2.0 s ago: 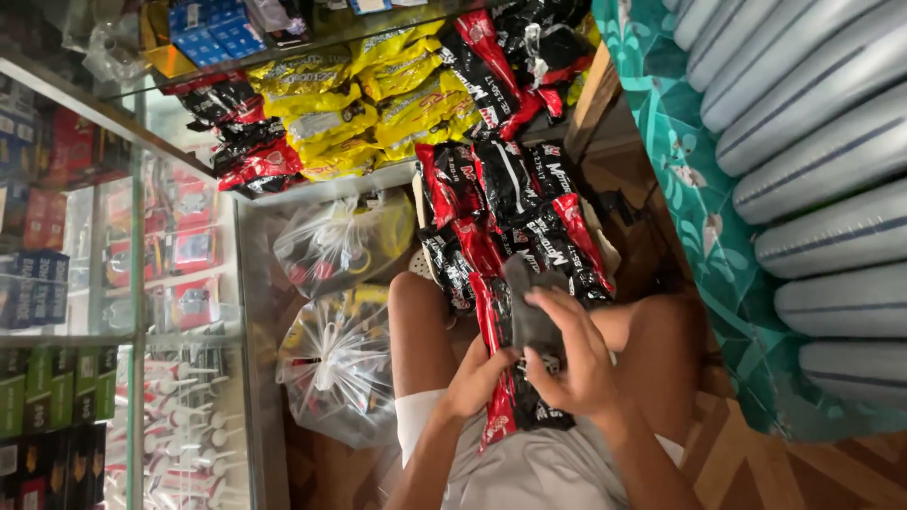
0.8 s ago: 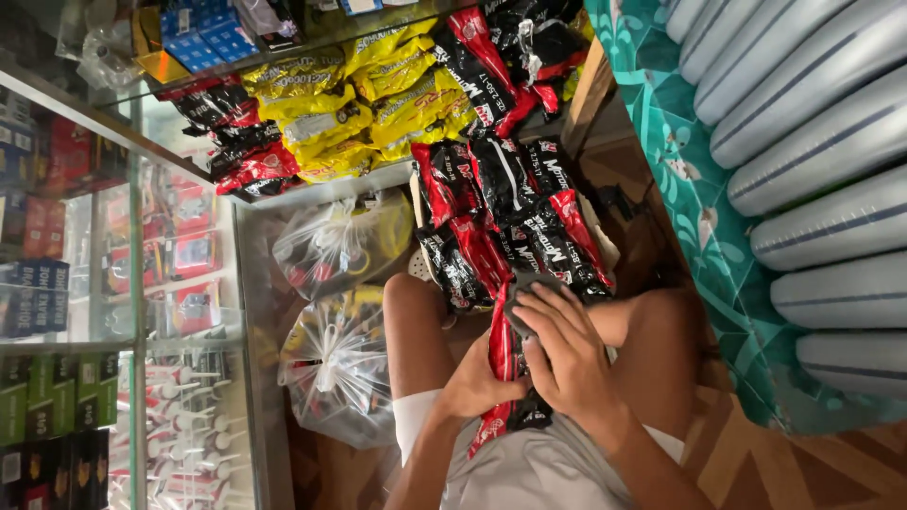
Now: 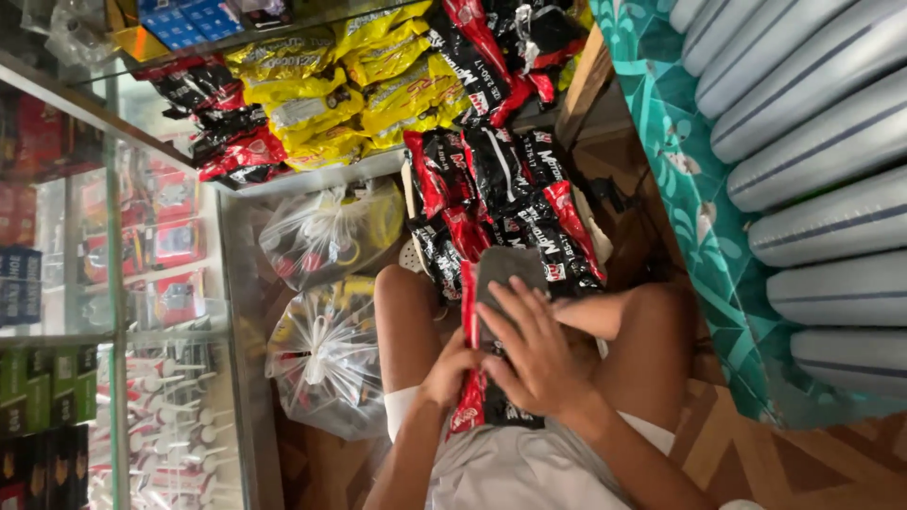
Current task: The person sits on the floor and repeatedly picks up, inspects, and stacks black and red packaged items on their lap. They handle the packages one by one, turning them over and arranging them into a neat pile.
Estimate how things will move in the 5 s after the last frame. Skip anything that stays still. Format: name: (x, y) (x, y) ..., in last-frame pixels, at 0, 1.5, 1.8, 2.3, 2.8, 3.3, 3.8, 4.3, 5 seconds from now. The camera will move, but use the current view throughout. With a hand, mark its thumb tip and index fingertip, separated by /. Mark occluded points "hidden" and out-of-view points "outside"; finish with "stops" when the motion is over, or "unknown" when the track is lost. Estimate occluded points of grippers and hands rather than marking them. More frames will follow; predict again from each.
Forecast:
black and red inner tube package: (489, 357) (513, 328) (491, 305) (480, 283) (494, 301) (502, 324) (414, 295) (451, 303) (514, 343)
gray wiping cloth: (510, 283) (532, 273) (500, 267) (537, 295) (544, 300) (531, 266) (447, 309) (518, 338) hidden
left hand: (486, 356)/(487, 327) (506, 303)/(500, 252) (494, 292)/(476, 254) (468, 296)/(480, 280) (498, 355)/(478, 291) (511, 367)/(498, 292) (404, 318)/(382, 292) (454, 294)/(410, 262) (516, 329)/(496, 305)
right hand: (486, 359)/(477, 304) (505, 351)/(514, 277) (481, 359)/(485, 280) (504, 384)/(528, 313) (504, 391)/(530, 331) (530, 325)/(524, 254) (449, 411)/(451, 343) (520, 350)/(515, 329) (510, 322)/(528, 326)

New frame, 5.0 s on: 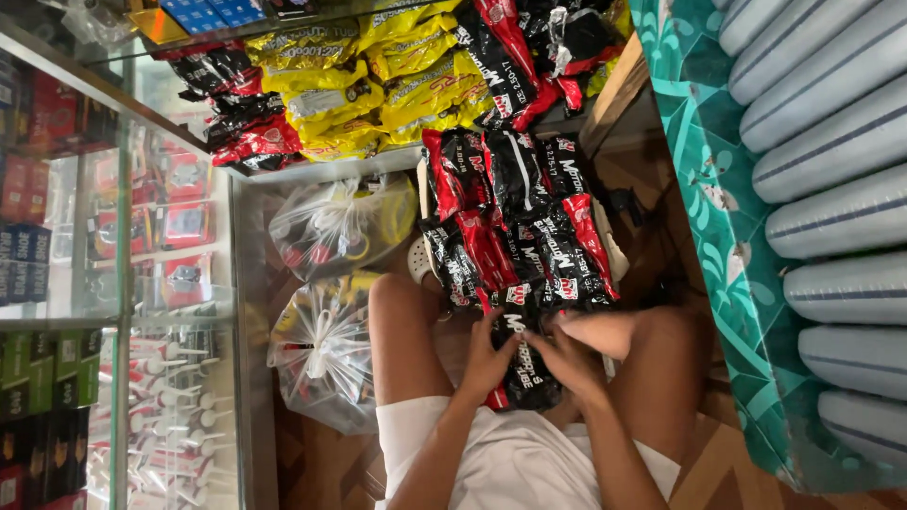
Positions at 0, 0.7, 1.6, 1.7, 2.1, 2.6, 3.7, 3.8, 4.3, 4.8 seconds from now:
black and red inner tube package: (519, 351) (523, 290) (515, 274) (514, 272) (549, 259) (573, 239) stops
black and red inner tube package: hidden hidden hidden hidden hidden (506, 254) (506, 254) (506, 254) (507, 278) (483, 336)
left hand: (522, 337)/(503, 311) (508, 333)/(484, 315) (520, 351)/(510, 336) (526, 353)/(516, 340) (531, 363)/(525, 358) (529, 358)/(524, 353) (529, 372)/(517, 362) (529, 373)/(518, 358) (523, 372)/(519, 370) (470, 320)/(468, 315)
right hand: (517, 331)/(534, 335) (502, 257)/(524, 268) (512, 249)/(527, 255) (508, 244)/(524, 254) (546, 238)/(567, 245) (596, 229)/(612, 220) (489, 268)/(521, 248) (489, 268)/(518, 243) (479, 276)/(520, 241) (468, 334)/(509, 305)

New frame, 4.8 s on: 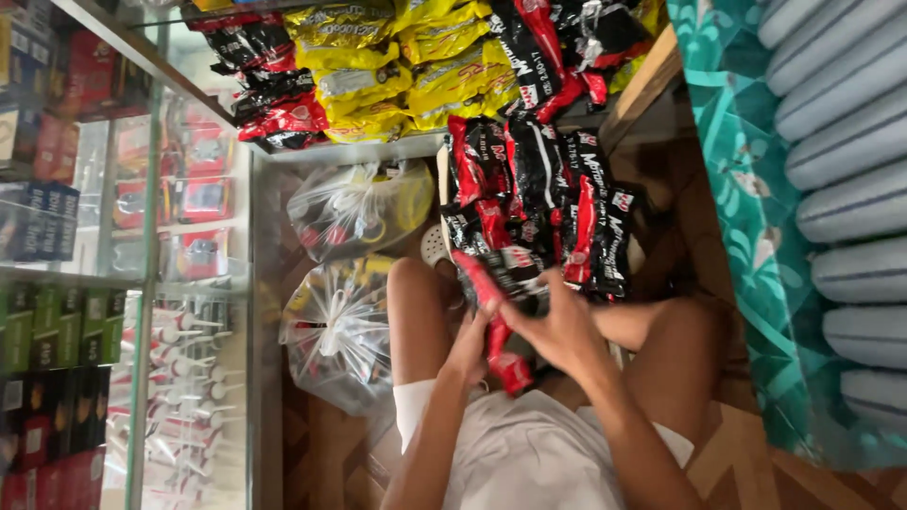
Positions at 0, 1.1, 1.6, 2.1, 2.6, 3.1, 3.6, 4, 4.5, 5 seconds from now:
black and red inner tube package: (510, 315) (481, 348) (489, 331) (487, 347) (502, 352) (507, 347) (503, 347) (478, 312) (477, 322) (505, 341)
gray wiping cloth: hidden (505, 321) (470, 325) (488, 300) (504, 278) (535, 275) (520, 283) (526, 301) (534, 325) (555, 285)
left hand: (495, 302)/(489, 299) (445, 342)/(460, 315) (436, 321)/(453, 310) (482, 340)/(472, 317) (502, 352)/(491, 321) (514, 356)/(495, 312) (498, 356)/(486, 327) (448, 307)/(425, 263) (452, 302)/(421, 249) (475, 334)/(474, 307)
right hand: (499, 310)/(536, 287) (473, 390)/(475, 319) (444, 382)/(452, 314) (483, 308)/(507, 252) (490, 270)/(499, 259) (533, 277)/(528, 249) (525, 278)/(510, 265) (475, 408)/(462, 351) (505, 341)/(501, 298) (557, 305)/(554, 253)

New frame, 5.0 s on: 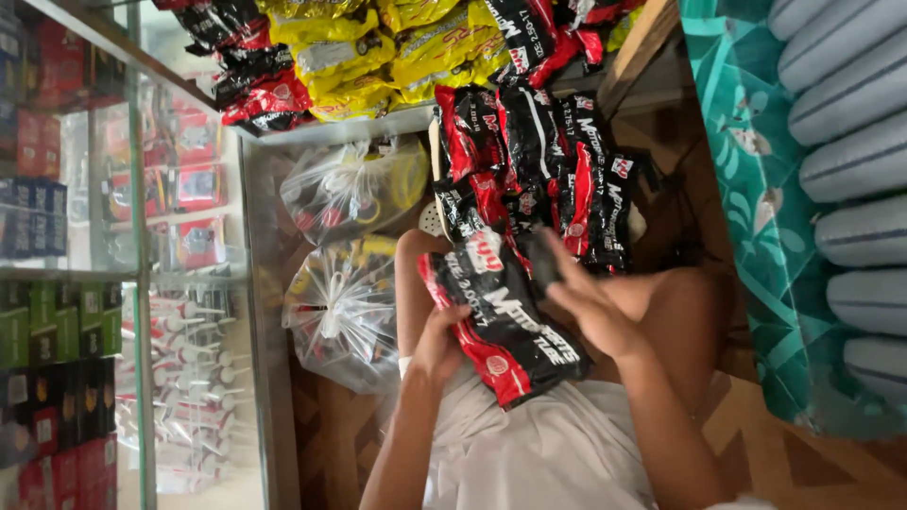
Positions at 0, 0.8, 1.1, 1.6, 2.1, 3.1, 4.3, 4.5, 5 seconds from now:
black and red inner tube package: (499, 320) (518, 356) (485, 301) (491, 294) (531, 296) (521, 342) (503, 276) (512, 321) (493, 310)
gray wiping cloth: (541, 261) (519, 279) (504, 281) (595, 328) (586, 308) (558, 251) (571, 313) (563, 309) (542, 300)
left hand: (469, 314)/(468, 287) (489, 305)/(509, 299) (458, 281)/(479, 270) (462, 258)/(428, 226) (571, 312)/(485, 235) (513, 316)/(535, 302) (472, 283)/(505, 269) (494, 301)/(519, 309) (469, 294)/(505, 286)
right hand: (542, 282)/(541, 228) (507, 335)/(512, 247) (523, 414)/(511, 318) (647, 303)/(635, 283) (559, 306)/(545, 303) (566, 298)/(562, 226) (504, 383)/(526, 302) (538, 317)/(549, 232) (474, 405)/(479, 310)

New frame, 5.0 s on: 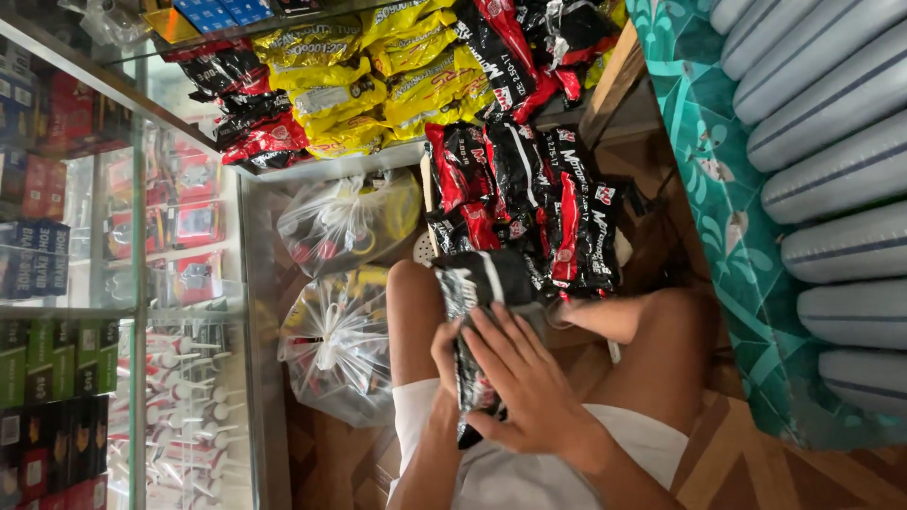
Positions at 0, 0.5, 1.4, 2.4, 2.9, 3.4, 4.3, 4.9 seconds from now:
black and red inner tube package: (482, 333) (493, 366) (487, 371) (483, 322) (483, 288) (478, 290) (511, 260) (518, 303)
gray wiping cloth: (524, 320) (566, 301) hidden hidden (563, 330) (585, 355) (552, 330) (598, 336)
left hand: (458, 318)/(492, 309) (479, 347)/(510, 354) (461, 368)/(469, 345) (442, 310)/(467, 292) (469, 298)/(505, 282) (471, 279)/(476, 261) (528, 275)/(503, 244) (544, 289)/(466, 259)
right hand: (462, 427)/(465, 332) (496, 355)/(495, 269) (541, 322)/(529, 285) (525, 375)/(534, 315) (484, 404)/(523, 325) (611, 386)/(612, 359) (524, 366)/(542, 316) (610, 334)/(611, 320)

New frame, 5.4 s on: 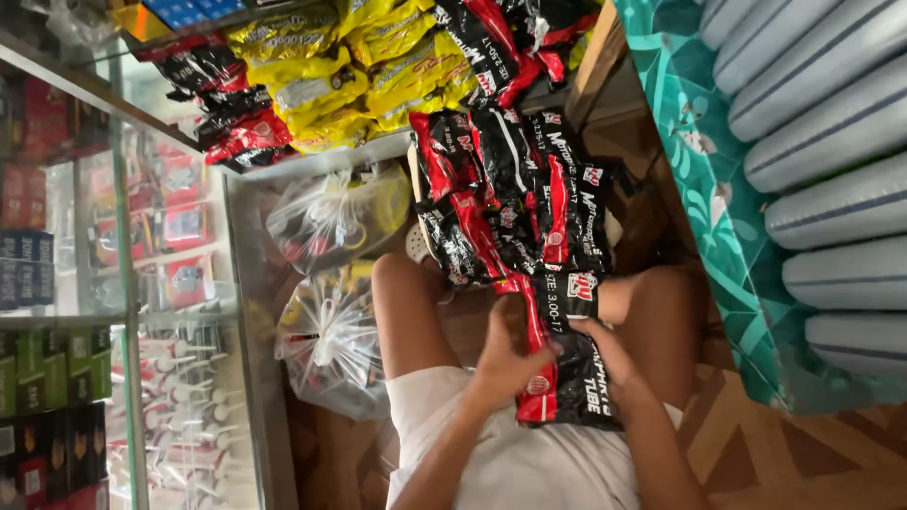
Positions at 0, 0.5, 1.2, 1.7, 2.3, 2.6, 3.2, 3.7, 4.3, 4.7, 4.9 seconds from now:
black and red inner tube package: (561, 347) (528, 353) (503, 345) (498, 330) (505, 289) (514, 247) (510, 242) (514, 245) (511, 236) stops
left hand: (568, 349)/(511, 294) (515, 325)/(502, 320) (491, 321)/(473, 322) (506, 308)/(478, 305) (490, 281)/(471, 282) (480, 290)/(469, 288) (494, 304)/(486, 293) (499, 305)/(493, 293) (498, 307)/(500, 299) (507, 309)/(508, 307) (506, 309)/(505, 307)
right hand: (574, 324)/(570, 326) (532, 325)/(532, 338) (489, 353)/(519, 334) (477, 348)/(521, 299) (486, 297)/(522, 277) (486, 247)/(528, 235) (483, 232)/(519, 211) (498, 253)/(509, 227) (499, 289)/(499, 245) (545, 211)/(600, 197) (548, 225)/(591, 214)

